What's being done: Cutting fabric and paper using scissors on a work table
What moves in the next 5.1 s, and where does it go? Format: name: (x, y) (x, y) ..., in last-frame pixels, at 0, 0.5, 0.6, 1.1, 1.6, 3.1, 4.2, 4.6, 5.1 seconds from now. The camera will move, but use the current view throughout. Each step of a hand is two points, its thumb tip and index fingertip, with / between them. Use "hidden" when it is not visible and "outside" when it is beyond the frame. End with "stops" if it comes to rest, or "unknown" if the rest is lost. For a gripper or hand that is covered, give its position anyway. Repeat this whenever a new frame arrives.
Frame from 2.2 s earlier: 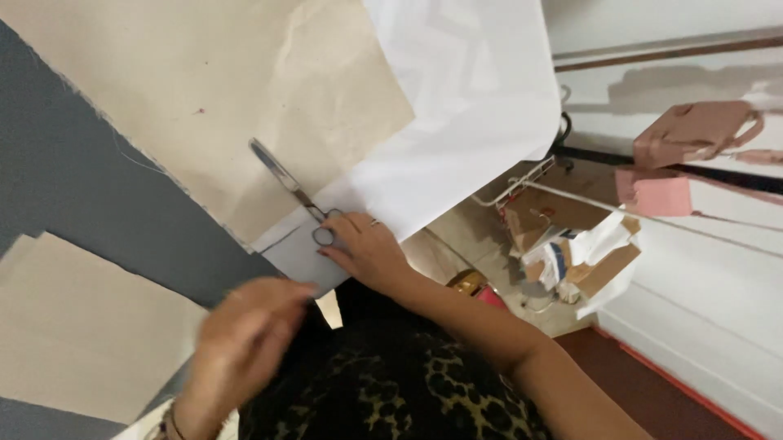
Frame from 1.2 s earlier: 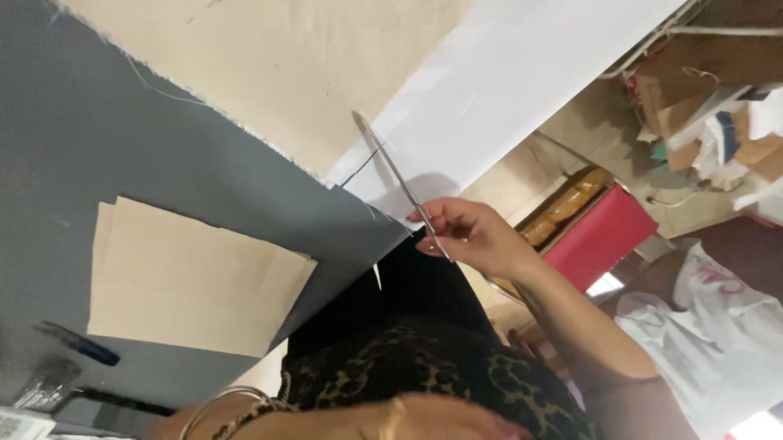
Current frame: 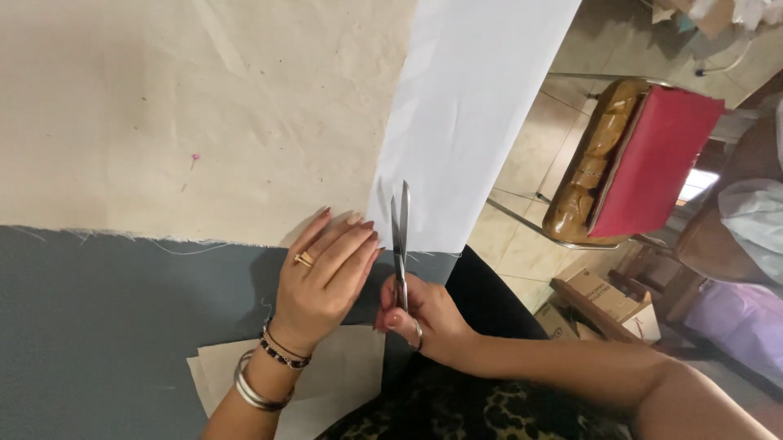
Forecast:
silver scissors: (400, 259) (396, 237) (396, 238) (396, 232) (398, 231) (413, 182) (422, 145) (421, 141) (431, 112)
left hand: (377, 246)/(377, 241) (377, 245)/(376, 236) (376, 245)/(375, 236) (359, 253)/(365, 246) stops
right hand: (391, 315)/(389, 311) (372, 281)/(371, 289) (371, 279)/(370, 289) (370, 272)/(371, 283) (374, 267)/(373, 278) (389, 219)/(384, 237) (404, 176)/(391, 204) (402, 170)/(390, 200) (412, 140)/(403, 178)

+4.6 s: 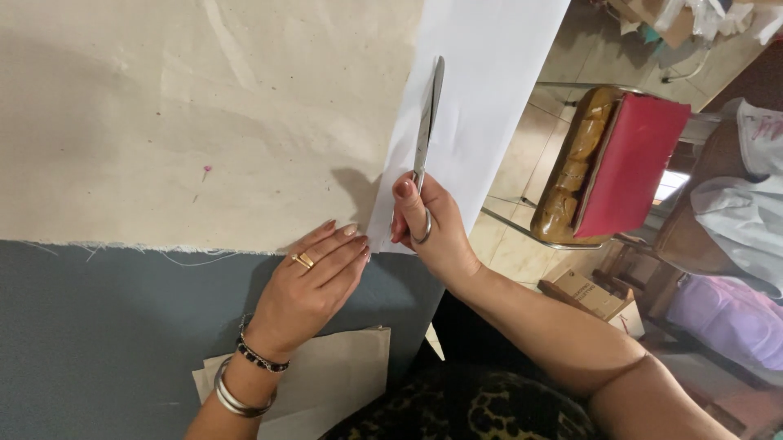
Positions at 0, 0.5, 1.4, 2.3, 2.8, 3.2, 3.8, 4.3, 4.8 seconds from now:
silver scissors: (421, 149) (432, 122) (444, 96) (455, 66) (466, 38) (474, 17) (474, 9) outside outside
left hand: (366, 258)/(369, 253) (367, 263)/(369, 256) (372, 268)/(374, 256) stops
right hand: (405, 177)/(392, 206) (416, 148)/(405, 184) (426, 116)/(419, 165) (435, 87)/(427, 139) (446, 57)/(435, 120) (460, 30)/(439, 94) (457, 24)/(442, 85) outside/(459, 51) outside/(468, 17)

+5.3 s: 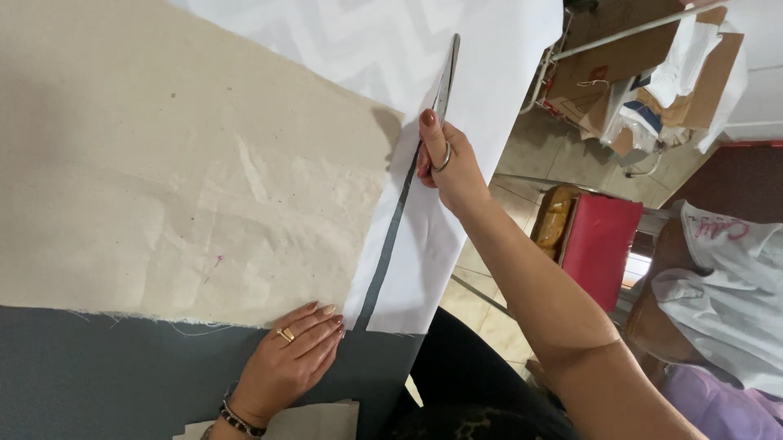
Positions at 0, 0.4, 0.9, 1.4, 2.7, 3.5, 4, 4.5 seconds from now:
silver scissors: (440, 103) (456, 70) (453, 61) (456, 64) (318, 395) stops
large beige paper pattern: (190, 178) (190, 178) (190, 178) (190, 178) (190, 178) (270, 200) (282, 202) (246, 224)
white fabric sheet: (418, 88) (418, 88) (418, 88) (418, 88) (418, 88) (362, 31) (365, 37) (375, 62)
left hand: (341, 345)/(347, 328) (339, 345)/(345, 328) (338, 345)/(344, 328) (341, 340)/(344, 331) (293, 354)/(259, 336) (316, 327)/(324, 324) (324, 344)/(326, 340) (224, 313)/(238, 309)
right hand: (426, 110)/(429, 154) (450, 76)/(439, 128) (447, 68)/(437, 116) (456, 74)/(438, 114) (345, 355)/(309, 340) (352, 318)/(332, 317) (333, 282)/(336, 273) (332, 300)/(326, 294)

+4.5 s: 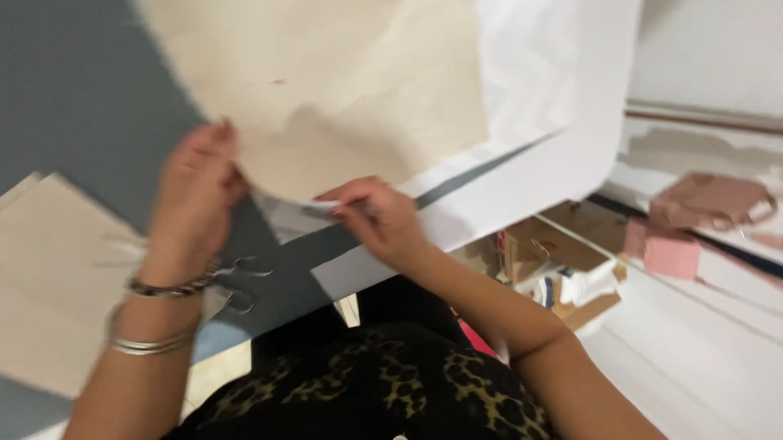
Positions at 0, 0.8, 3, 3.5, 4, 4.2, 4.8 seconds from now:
large beige paper pattern: (330, 86) outside (86, 102) (140, 139) (81, 143) stops
white fabric sheet: (544, 98) (595, 61) (466, 152) (473, 199) (433, 111) stops
left hand: (234, 125)/(242, 135) outside unknown
right hand: (342, 208)/(342, 199) (366, 237)/(354, 228) (169, 352)/(168, 345) (199, 356)/(187, 332) (271, 242)/(285, 183) (167, 238)/(149, 161) (94, 121)/(48, 25)

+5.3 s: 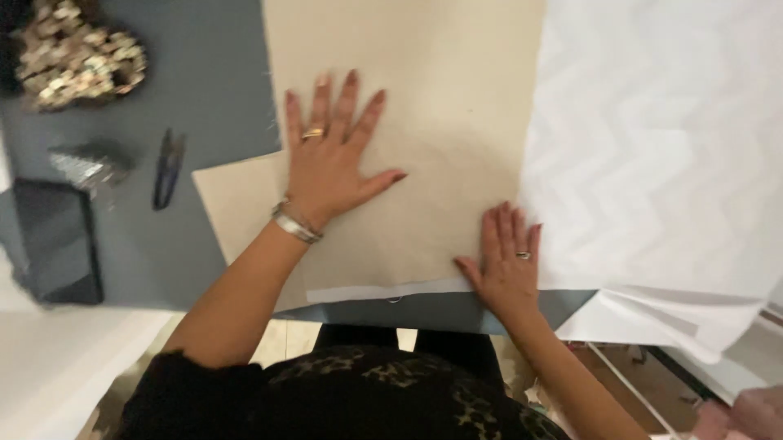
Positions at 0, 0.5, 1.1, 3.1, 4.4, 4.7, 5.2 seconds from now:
large beige paper pattern: (404, 134) (404, 134) (410, 198) hidden hidden hidden hidden
white fabric sheet: (655, 159) (655, 159) (597, 223) (713, 176) (651, 144) (655, 141) (647, 137)
left hand: (409, 174)/(382, 93) (324, 276)/(293, 232) (333, 287)/(322, 294) outside outside outside outside
right hand: (455, 256)/(489, 213) (397, 282)/(393, 264) (341, 312)/(343, 273) (709, 285)/(708, 272) (726, 193)/(733, 174) (714, 192)/(723, 170) (719, 184)/(733, 169)

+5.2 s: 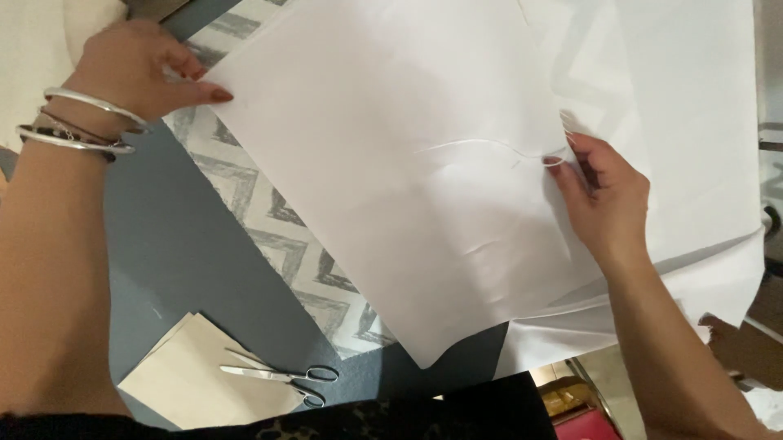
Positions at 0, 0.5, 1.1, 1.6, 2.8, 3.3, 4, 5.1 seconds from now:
white fabric sheet: (440, 165) (436, 156) (434, 160) (441, 173) (463, 228) (452, 200) (466, 235) (472, 235)
left hand: (229, 96)/(189, 86) (215, 98)/(188, 96) (202, 85)/(171, 49) (332, 165)/(270, 106) (434, 348)/(426, 297) (433, 349)/(423, 297) (430, 349)/(417, 297) (424, 359)/(427, 314)
right hand: (560, 165)/(567, 140) (558, 149)/(561, 114) (571, 166)/(584, 142) (571, 164)/(582, 140) (587, 245)/(603, 228) (585, 251)/(596, 229) (580, 291)/(619, 257) (540, 310)/(545, 307)

